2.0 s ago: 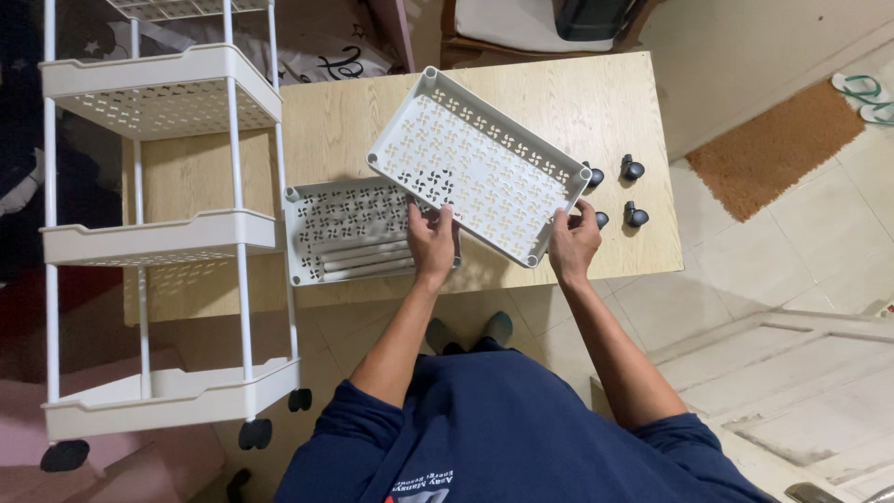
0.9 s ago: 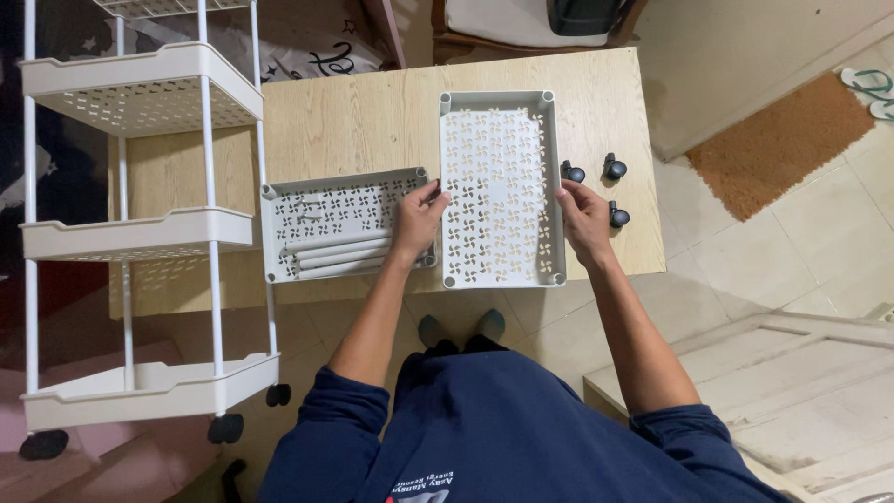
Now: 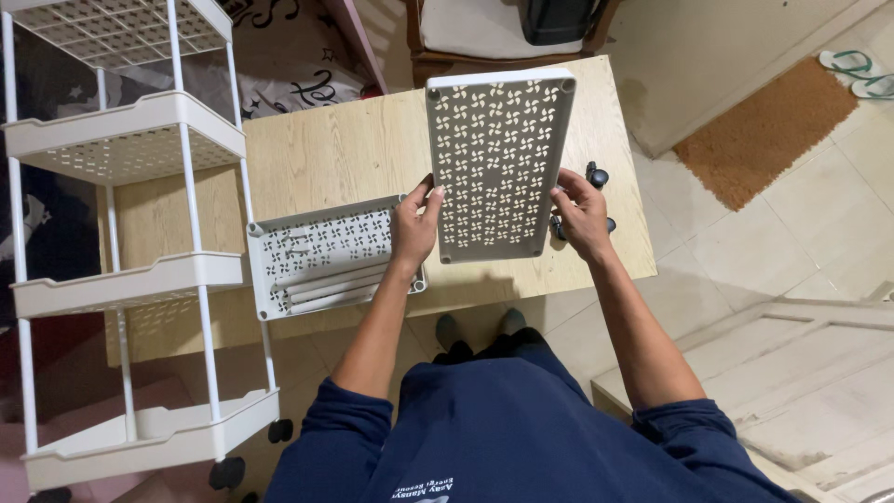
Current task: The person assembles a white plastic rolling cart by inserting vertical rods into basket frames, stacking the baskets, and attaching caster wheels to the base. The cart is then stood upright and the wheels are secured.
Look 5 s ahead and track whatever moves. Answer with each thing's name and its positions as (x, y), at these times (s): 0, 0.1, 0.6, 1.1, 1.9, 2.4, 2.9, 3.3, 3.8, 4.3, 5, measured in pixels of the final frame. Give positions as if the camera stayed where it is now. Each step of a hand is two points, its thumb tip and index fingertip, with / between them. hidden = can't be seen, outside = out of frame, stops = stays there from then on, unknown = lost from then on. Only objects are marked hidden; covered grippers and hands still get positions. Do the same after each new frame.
white perforated plastic basket: (496, 165) (501, 161) (519, 180) (501, 193) (490, 181) (488, 179) (488, 174) stops
black caster wheel: (557, 228) (557, 228) (557, 228) (557, 228) (557, 228) (557, 228) (557, 228) (557, 228) (571, 229) (570, 222) (488, 238)
left hand: (440, 189)/(437, 177) (438, 175)/(435, 162) (444, 182)/(456, 172) (454, 204)/(456, 182) (458, 210)/(457, 187) (456, 206)/(446, 186) (468, 203)/(442, 180) (533, 234)/(531, 225) (575, 242)/(566, 228) (575, 230)/(566, 226) (495, 245)/(484, 229)
right hand: (555, 189)/(552, 172) (558, 187)/(555, 166) (584, 165)/(566, 169) (558, 192)/(552, 181) (537, 190)/(539, 168) (533, 188)/(537, 163) (545, 184)/(549, 166) (591, 219)/(592, 204) (589, 235)/(590, 217) (588, 228)/(588, 215) (506, 242)/(502, 231)

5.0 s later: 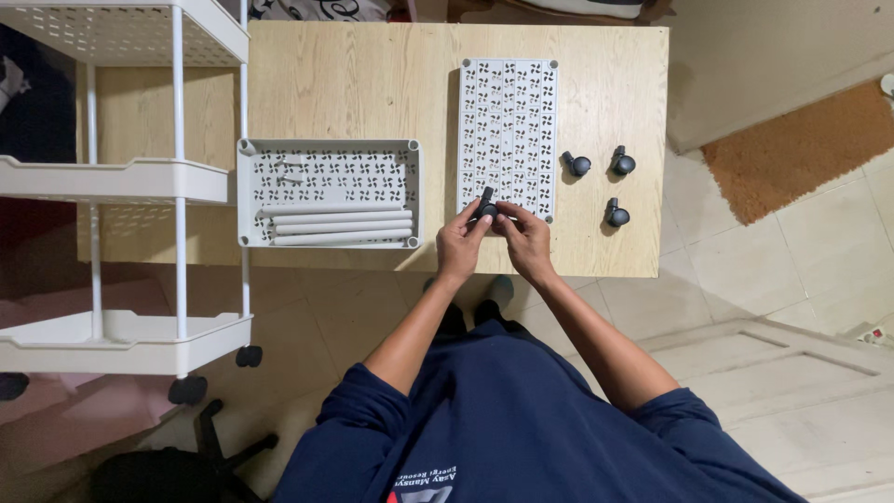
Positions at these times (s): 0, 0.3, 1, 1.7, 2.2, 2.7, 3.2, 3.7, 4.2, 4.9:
black caster wheel: (485, 208) (458, 215) (450, 224) (461, 217) (462, 219) (460, 220) (460, 219) (458, 218) (455, 217) hidden
left hand: (488, 218)/(480, 199) (462, 221)/(455, 204) (455, 229)/(450, 211) (471, 217)/(455, 211) (473, 220)/(456, 215) (469, 219)/(452, 206) (467, 208)/(448, 210) stops
right hand: (500, 217)/(499, 204) (490, 215)/(491, 195) (473, 229)/(482, 179) (470, 225)/(474, 177) stops

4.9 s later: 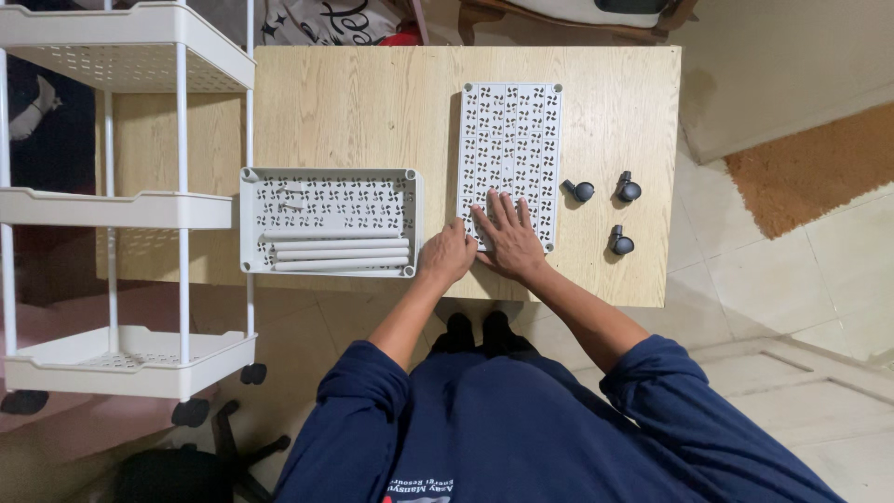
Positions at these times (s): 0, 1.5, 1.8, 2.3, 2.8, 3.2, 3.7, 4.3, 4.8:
black caster wheel: (581, 190) (592, 194) (592, 197) (596, 201) (525, 180) (491, 156) (474, 125) (453, 101) (458, 84)
left hand: (471, 235)/(457, 232) (580, 199)/(575, 188) (584, 200)/(579, 189) (591, 207)/(587, 195) (526, 190)/(519, 174) (485, 159)/(478, 145) (471, 127)/(466, 117) (462, 101)/(449, 96) (466, 85)/(456, 73)
right hand: (471, 252)/(475, 203) (612, 205)/(613, 182) (609, 204)/(607, 187) (608, 203)/(606, 200) (540, 185)/(535, 178) (505, 156)/(502, 154) (503, 125)/(503, 124) (476, 109)/(494, 78) (473, 109)/(492, 76)

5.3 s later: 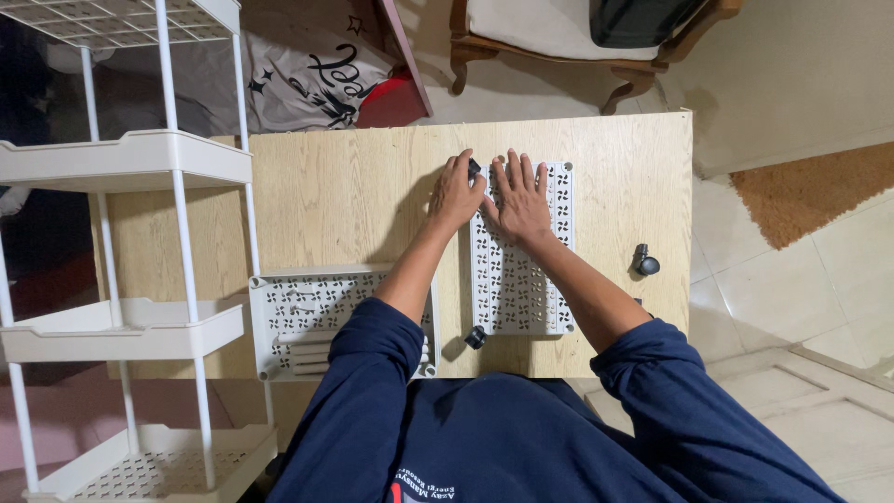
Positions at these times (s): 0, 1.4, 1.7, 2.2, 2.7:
left hand: (480, 172)/(468, 147) (479, 195)/(451, 168) (490, 250)/(475, 219) (501, 285)/(488, 246) (592, 342)/(587, 320)
right hand: (484, 197)/(498, 157) (494, 189)/(505, 153) (515, 230)/(526, 199) (536, 277)/(552, 251) (624, 325)/(639, 303)

